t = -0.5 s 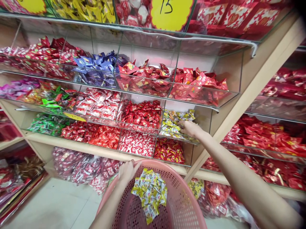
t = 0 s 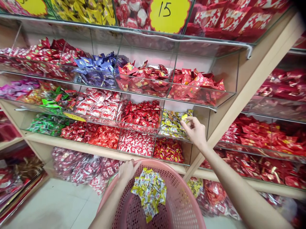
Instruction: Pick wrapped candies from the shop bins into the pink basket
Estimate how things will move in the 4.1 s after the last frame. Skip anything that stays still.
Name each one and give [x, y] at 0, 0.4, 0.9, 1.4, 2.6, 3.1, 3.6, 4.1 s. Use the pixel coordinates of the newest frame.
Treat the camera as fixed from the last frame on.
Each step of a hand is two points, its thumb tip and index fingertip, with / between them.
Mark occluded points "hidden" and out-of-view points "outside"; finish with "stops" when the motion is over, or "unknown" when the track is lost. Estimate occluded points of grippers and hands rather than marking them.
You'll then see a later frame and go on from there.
yellow and white wrapped candy: [184, 118] [159, 169] [159, 186] hidden hidden hidden hidden hidden
right hand: [181, 124]/[183, 121] [162, 173]/[162, 170] [163, 186]/[162, 181] [160, 185]/[161, 181] [182, 131]/[189, 129] [189, 128]/[189, 127] [190, 128]/[191, 127] [185, 123]/[186, 125]

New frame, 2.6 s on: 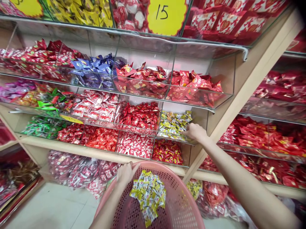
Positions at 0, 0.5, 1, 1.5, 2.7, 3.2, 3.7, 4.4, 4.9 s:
yellow and white wrapped candy: hidden hidden [188, 127] [185, 123] [162, 191] hidden hidden hidden hidden
right hand: [181, 132]/[187, 131] [188, 129]/[188, 129] [188, 129]/[190, 129] [184, 124]/[185, 127] [161, 176]/[165, 184] [163, 171]/[164, 174] [172, 126]/[177, 129] [172, 131]/[177, 130] [176, 125]/[179, 130]

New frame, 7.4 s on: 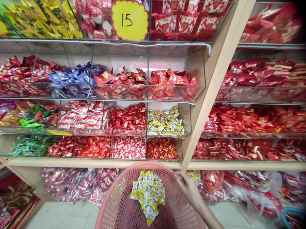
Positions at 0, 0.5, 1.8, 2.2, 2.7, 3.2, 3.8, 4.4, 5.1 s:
yellow and white wrapped candy: hidden hidden [170, 119] [157, 150] [149, 173] [149, 174] hidden hidden hidden
right hand: [175, 175]/[174, 178] [176, 131]/[175, 132] [169, 120]/[172, 121] [159, 153]/[159, 151] [148, 176]/[149, 171] [148, 173]/[150, 168] [167, 122]/[171, 121] [169, 126]/[173, 124] [169, 121]/[173, 124]

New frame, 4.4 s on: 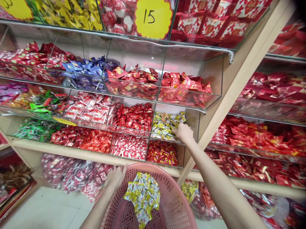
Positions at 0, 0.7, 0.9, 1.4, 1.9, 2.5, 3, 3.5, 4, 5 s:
yellow and white wrapped candy: hidden [176, 124] [178, 120] [152, 184] [153, 177] hidden hidden hidden hidden hidden
yellow and white wrapped candy: hidden hidden hidden hidden hidden hidden hidden hidden [180, 126] [147, 191]
right hand: [173, 130]/[179, 129] [175, 126]/[178, 129] [177, 122]/[178, 125] [152, 185]/[152, 183] [152, 177]/[153, 175] [156, 162]/[155, 158] [181, 130]/[179, 125] [181, 134]/[179, 130] [180, 129]/[180, 124] [150, 197]/[146, 192]

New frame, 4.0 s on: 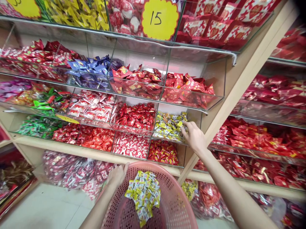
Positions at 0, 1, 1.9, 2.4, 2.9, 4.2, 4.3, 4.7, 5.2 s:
yellow and white wrapped candy: [182, 126] [148, 189] [146, 184] [145, 185] [145, 185] hidden hidden hidden hidden
right hand: [182, 129]/[182, 123] [151, 195]/[147, 190] [150, 191]/[146, 189] [149, 192]/[145, 190] [148, 191]/[146, 189] [177, 132]/[185, 131] [177, 133]/[185, 132] [177, 132]/[184, 132] [180, 132]/[183, 131]

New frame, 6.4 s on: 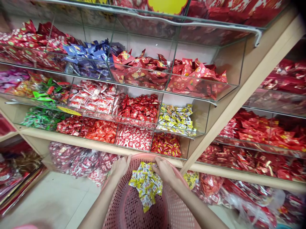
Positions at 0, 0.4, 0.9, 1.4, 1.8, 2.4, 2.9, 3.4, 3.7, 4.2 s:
yellow and white wrapped candy: hidden hidden hidden hidden hidden hidden hidden [183, 122] [185, 118] [156, 178]
right hand: [154, 166]/[155, 165] [151, 159]/[154, 162] [150, 158]/[150, 161] [149, 159]/[151, 160] [153, 161]/[155, 161] [181, 118]/[182, 121] [177, 126]/[187, 124] [180, 122]/[186, 125] [185, 118]/[187, 121] [159, 180]/[159, 178]

